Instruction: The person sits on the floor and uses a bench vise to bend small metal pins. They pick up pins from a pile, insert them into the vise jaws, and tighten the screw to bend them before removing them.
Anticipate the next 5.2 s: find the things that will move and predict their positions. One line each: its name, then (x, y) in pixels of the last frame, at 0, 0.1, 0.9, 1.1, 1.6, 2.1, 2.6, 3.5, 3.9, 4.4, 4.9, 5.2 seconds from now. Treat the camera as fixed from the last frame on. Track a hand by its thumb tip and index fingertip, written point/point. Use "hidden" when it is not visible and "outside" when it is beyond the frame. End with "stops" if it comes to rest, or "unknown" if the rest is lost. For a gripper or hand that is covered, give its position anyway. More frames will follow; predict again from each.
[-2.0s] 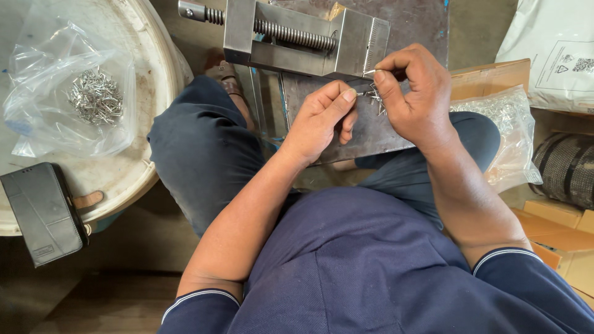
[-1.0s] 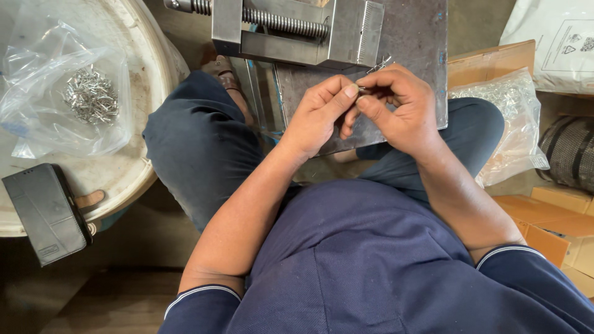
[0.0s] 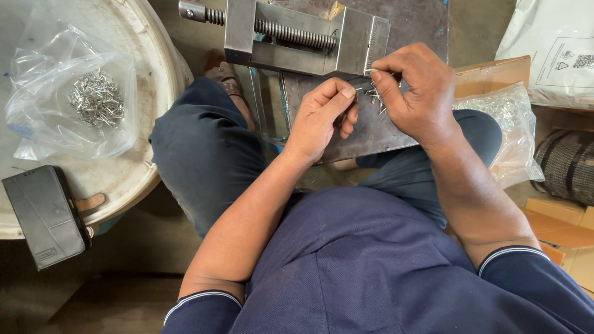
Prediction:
small metal pin: (359, 89) (360, 89) (369, 112) (370, 110) (369, 110) (368, 110) (367, 75) (363, 76) hidden hidden hidden hidden
left hand: (347, 89)/(352, 101) (347, 88)/(352, 101) (362, 109)/(365, 126) (364, 112)/(367, 126) (364, 111)/(362, 123) (357, 102)/(359, 118) (361, 88)/(322, 92) (360, 83)/(324, 91) (358, 85)/(320, 93) (348, 72)/(317, 92) outside/(158, 23) outside/(207, 29)
right hand: (377, 70)/(380, 70) (377, 70)/(381, 71) (373, 114)/(373, 105) (380, 110)/(378, 106) (368, 119)/(372, 103) (371, 111)/(374, 106) (376, 76)/(379, 75) (369, 80)/(372, 76) (378, 84)/(381, 77) (394, 110)/(394, 104) (424, 106)/(434, 91) (278, 78)/outside

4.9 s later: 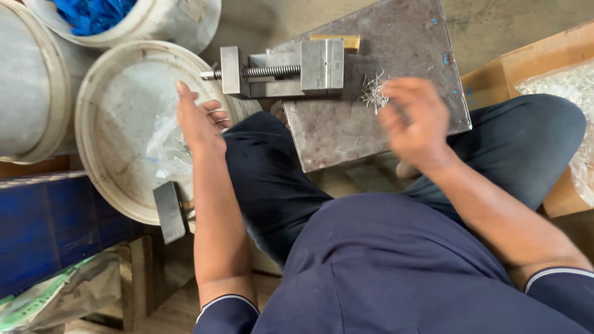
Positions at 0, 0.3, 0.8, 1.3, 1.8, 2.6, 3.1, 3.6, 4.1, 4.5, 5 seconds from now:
steel bench vise: (277, 71) (277, 71) (272, 76) (278, 76) (278, 76) (271, 69) (267, 82) (264, 75) (268, 77) (264, 76) (262, 75)
brass bar: (338, 40) (338, 40) hidden hidden hidden hidden hidden hidden (347, 41) (373, 28) hidden
left hand: (178, 87)/(198, 96) (194, 74)/(232, 88) (208, 81)/(213, 90) (192, 49)/(211, 70) (220, 46)/(210, 70) (204, 35)/(208, 54) (197, 42)/(198, 56) (318, 107)/(271, 45) (326, 107)/(286, 40) (327, 107)/(279, 41) (328, 107)/(279, 41)
right hand: (380, 103)/(384, 87) (229, 115)/(230, 44) (274, 89)/(293, 18) (292, 108)/(295, 32) (286, 108)/(287, 38) (284, 103)/(267, 55) (270, 113)/(256, 59) (309, 20)/(313, 35) (317, 27)/(328, 46) outside/(353, 6) (291, 12)/(318, 52)

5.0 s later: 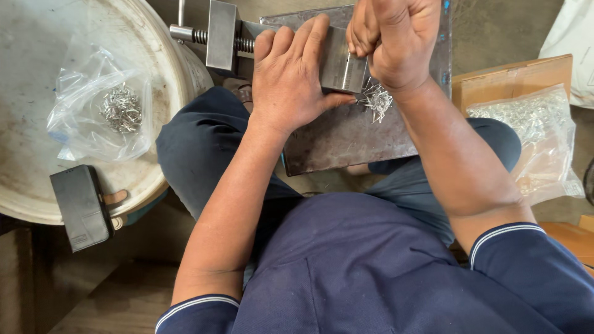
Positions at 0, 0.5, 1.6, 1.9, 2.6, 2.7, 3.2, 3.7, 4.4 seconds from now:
steel bench vise: (280, 50) (280, 46) (283, 53) (280, 53) (283, 53) (282, 53) (288, 52) (293, 51) (293, 51)
brass bar: hidden hidden hidden hidden hidden hidden hidden (411, 42) (441, 32)
left hand: (350, 105)/(319, 14) (348, 102)/(321, 16) (349, 107)/(321, 22) (352, 103)/(321, 17) (349, 104)/(320, 18) (350, 104)/(321, 17) (351, 102)/(327, 15) (377, 100)/(342, 2) outside
right hand: outside/(380, 46) outside/(378, 32) (386, 7)/(371, 62) (375, 32)/(370, 78) (372, 25)/(367, 73) (371, 17)/(365, 66) outside/(365, 25) (445, 1)/(433, 23) (431, 40)/(447, 29)

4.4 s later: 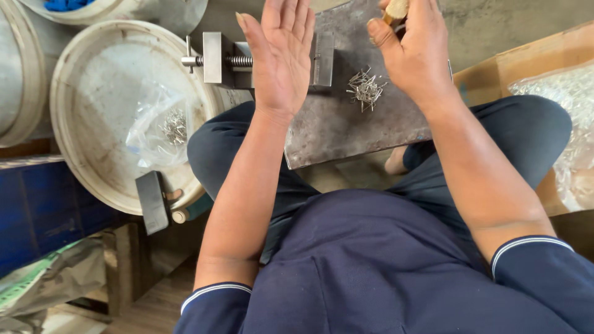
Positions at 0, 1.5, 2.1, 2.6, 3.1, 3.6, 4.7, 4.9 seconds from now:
steel bench vise: (260, 63) (260, 63) (264, 58) (264, 58) (259, 59) (254, 58) (260, 46) (266, 49)
brass bar: (394, 13) (278, 31) stops
left hand: (241, 22)/outside (150, 34)/(162, 16) (170, 6)/outside (162, 6)/(178, 9) (180, 40)/(197, 58) (135, 43)/(145, 26) (174, 27)/(187, 33) (186, 30)/(183, 32)
right hand: (370, 26)/(390, 9) (277, 6)/(291, 7) (274, 83)/(273, 15) (276, 80)/(268, 20) (273, 75)/(265, 25) (269, 74)/(261, 20) (313, 96)/(343, 1) (328, 111)/(353, 21)

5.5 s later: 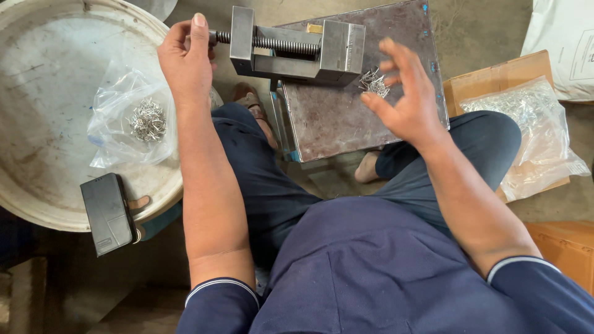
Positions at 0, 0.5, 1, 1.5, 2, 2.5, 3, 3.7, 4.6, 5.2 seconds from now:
steel bench vise: (290, 47) (293, 50) (290, 52) (288, 53) (283, 48) (290, 48) (305, 54) stops
bunch of small metal pins: (349, 47) (349, 47) (349, 47) (349, 47) (332, 95) (333, 96) (332, 95) (333, 97) (342, 99) (329, 96)
left hand: (198, 16)/(209, 29) (206, 15)/(212, 29) (183, 51)/(194, 58) (301, 64)/(345, 89) (295, 58)/(344, 80) (310, 69)/(344, 82) (334, 76)/(337, 83) (331, 78)/(339, 85) (338, 83)/(347, 88) (330, 74)/(331, 89)
right hand: (366, 99)/(389, 44) (373, 127)/(390, 90) (351, 99)/(384, 19) (338, 103)/(352, 15) (333, 131)/(341, 50) (393, 113)/(411, 77) (390, 112)/(398, 83) (390, 114)/(397, 88) (357, 97)/(347, 82) (384, 91)/(376, 81)

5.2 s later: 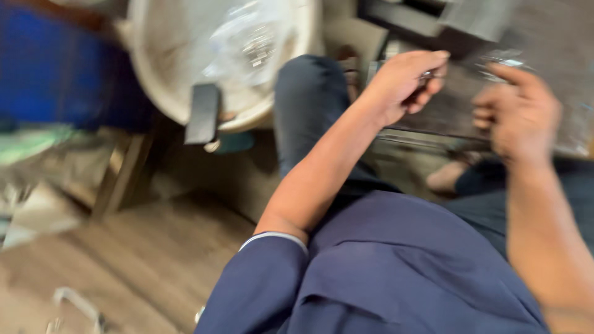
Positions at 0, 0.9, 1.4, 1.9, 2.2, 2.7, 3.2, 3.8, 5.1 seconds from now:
left hand: (436, 51)/(430, 69) (244, 54)/(239, 55) (288, 49)/(283, 62) (453, 102)/(426, 106) (459, 113)/(436, 113) (470, 106)/(460, 103) (475, 109)/(469, 109) (472, 108)/(465, 109) (479, 120)/(462, 132)
right hand: (499, 90)/(495, 77) (507, 98)/(493, 102) (512, 108)/(516, 104) (498, 116)/(509, 106) (494, 109)/(505, 101) (506, 108)/(515, 107) (527, 110)/(529, 109) (486, 120)/(491, 112) (479, 131)/(501, 98)

